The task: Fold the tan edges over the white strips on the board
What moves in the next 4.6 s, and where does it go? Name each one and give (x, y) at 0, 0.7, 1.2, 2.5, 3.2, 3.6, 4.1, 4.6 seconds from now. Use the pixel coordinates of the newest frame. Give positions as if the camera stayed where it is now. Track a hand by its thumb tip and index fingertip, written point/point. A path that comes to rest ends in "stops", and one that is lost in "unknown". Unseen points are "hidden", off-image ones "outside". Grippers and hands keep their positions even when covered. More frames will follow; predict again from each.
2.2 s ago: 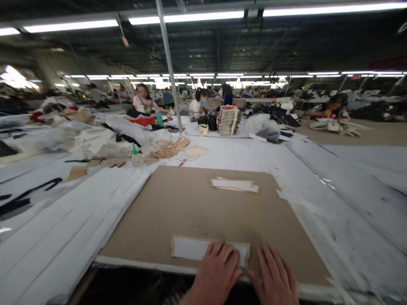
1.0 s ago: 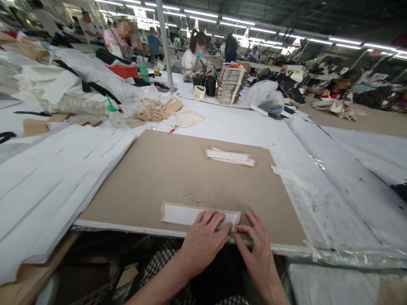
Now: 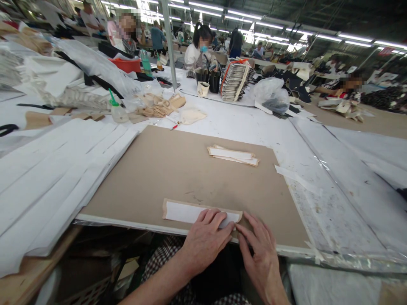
left hand: (230, 235)/(234, 226) (231, 236)/(232, 224) (231, 235)/(232, 228) (231, 224)/(237, 219) (230, 225)/(237, 217) (230, 224)/(238, 216) (232, 224)/(236, 218) (230, 226)/(235, 222)
right hand: (243, 235)/(236, 225) (246, 234)/(234, 225) (249, 235)/(237, 230) (249, 225)/(240, 215) (248, 221)/(240, 213) stops

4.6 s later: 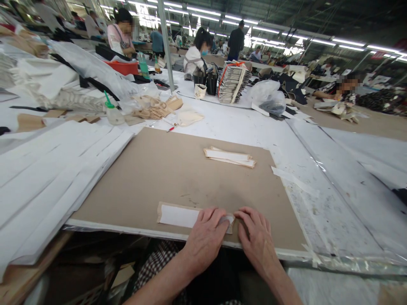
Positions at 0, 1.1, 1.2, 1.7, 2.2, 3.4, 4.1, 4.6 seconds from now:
left hand: (226, 230)/(231, 226) (226, 230)/(229, 226) (226, 230)/(229, 227) (227, 230)/(230, 226) (227, 230)/(229, 227) (225, 230)/(229, 227) (145, 214)/(150, 212) (145, 228)/(155, 223)
right hand: (244, 224)/(235, 216) (242, 235)/(233, 224) (243, 233)/(236, 224) (243, 233)/(235, 221) (242, 232)/(235, 221) (248, 229)/(238, 219) (211, 228)/(208, 218) (172, 229)/(163, 221)

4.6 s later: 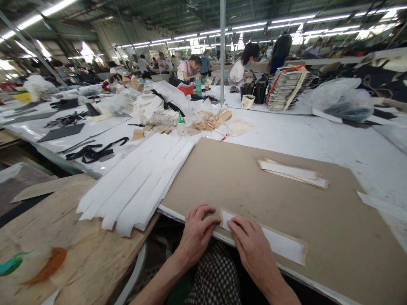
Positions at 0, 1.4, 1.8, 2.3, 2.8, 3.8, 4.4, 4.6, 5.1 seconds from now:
left hand: (213, 224)/(221, 222) (215, 230)/(227, 223) (216, 232)/(226, 224) (217, 225)/(224, 224) (218, 227)/(225, 221) (223, 213)/(225, 213) stops

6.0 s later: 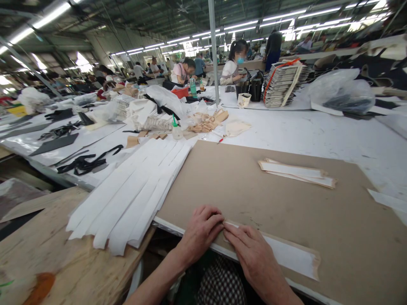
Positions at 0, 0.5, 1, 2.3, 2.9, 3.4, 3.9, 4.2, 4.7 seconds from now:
white strip with tan edges: (270, 248) (270, 248) (271, 249) (270, 249) (271, 251) (276, 258) (272, 256) (268, 262) (265, 252)
left hand: (223, 225)/(226, 222) (223, 229)/(226, 223) (220, 229)/(225, 228) (222, 232)/(227, 227) (218, 232)/(223, 220) (229, 233)/(229, 212) (233, 242)/(234, 230) (227, 241)/(226, 233) (226, 227)/(225, 227)
right hand: (235, 244)/(222, 231) (239, 244)/(226, 230) (238, 243)/(227, 231) (238, 243)/(226, 227) (237, 238)/(235, 223) (240, 239)/(239, 234) (235, 237)/(239, 237) (250, 246)/(249, 243) (243, 238)/(238, 227)

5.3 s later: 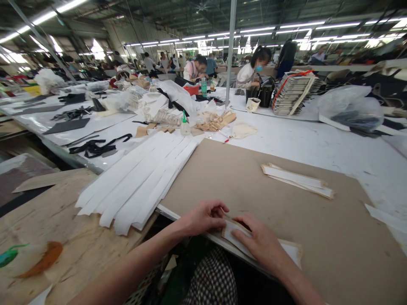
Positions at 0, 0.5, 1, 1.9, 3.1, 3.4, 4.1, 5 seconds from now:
white strip with tan edges: (261, 242) (263, 241) (271, 254) (255, 246) (256, 250) (257, 250) (263, 250) (261, 250)
left hand: (227, 226)/(229, 216) (229, 233)/(229, 230) (226, 243)/(233, 244) (225, 227)/(228, 216) (231, 229)/(236, 230) (242, 236)/(239, 236) (253, 246)/(259, 240) (277, 253)/(282, 254)
right hand: (236, 230)/(232, 225) (244, 236)/(237, 233) (253, 259)/(237, 239) (239, 230)/(238, 232) (255, 242)/(246, 235) (253, 245)/(246, 236) (287, 258)/(275, 248) (288, 258)/(281, 250)

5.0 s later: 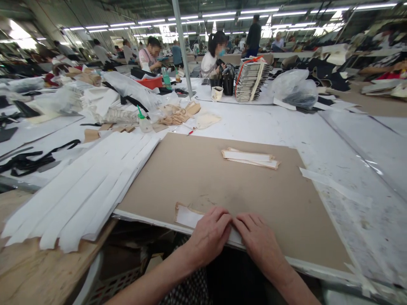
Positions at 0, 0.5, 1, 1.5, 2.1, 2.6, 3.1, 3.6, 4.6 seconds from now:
white strip with tan edges: (214, 228) (210, 223) (209, 224) (209, 224) (208, 227) (208, 227) (210, 227) (209, 229) (249, 240)
left hand: (227, 227)/(231, 226) (237, 227)/(240, 224) (243, 225)/(244, 227) (240, 236)/(243, 231) (220, 232)/(224, 229) (230, 227)/(229, 228) (228, 232)/(232, 227) (193, 218)/(196, 209) (212, 231)/(218, 214)
right hand: (238, 228)/(232, 223) (252, 242)/(246, 233) (253, 244)/(246, 232) (255, 244)/(251, 234) (255, 250)/(245, 229) (254, 248)/(245, 228) (247, 242)/(237, 225) (247, 242)/(236, 227) (228, 230)/(224, 226)

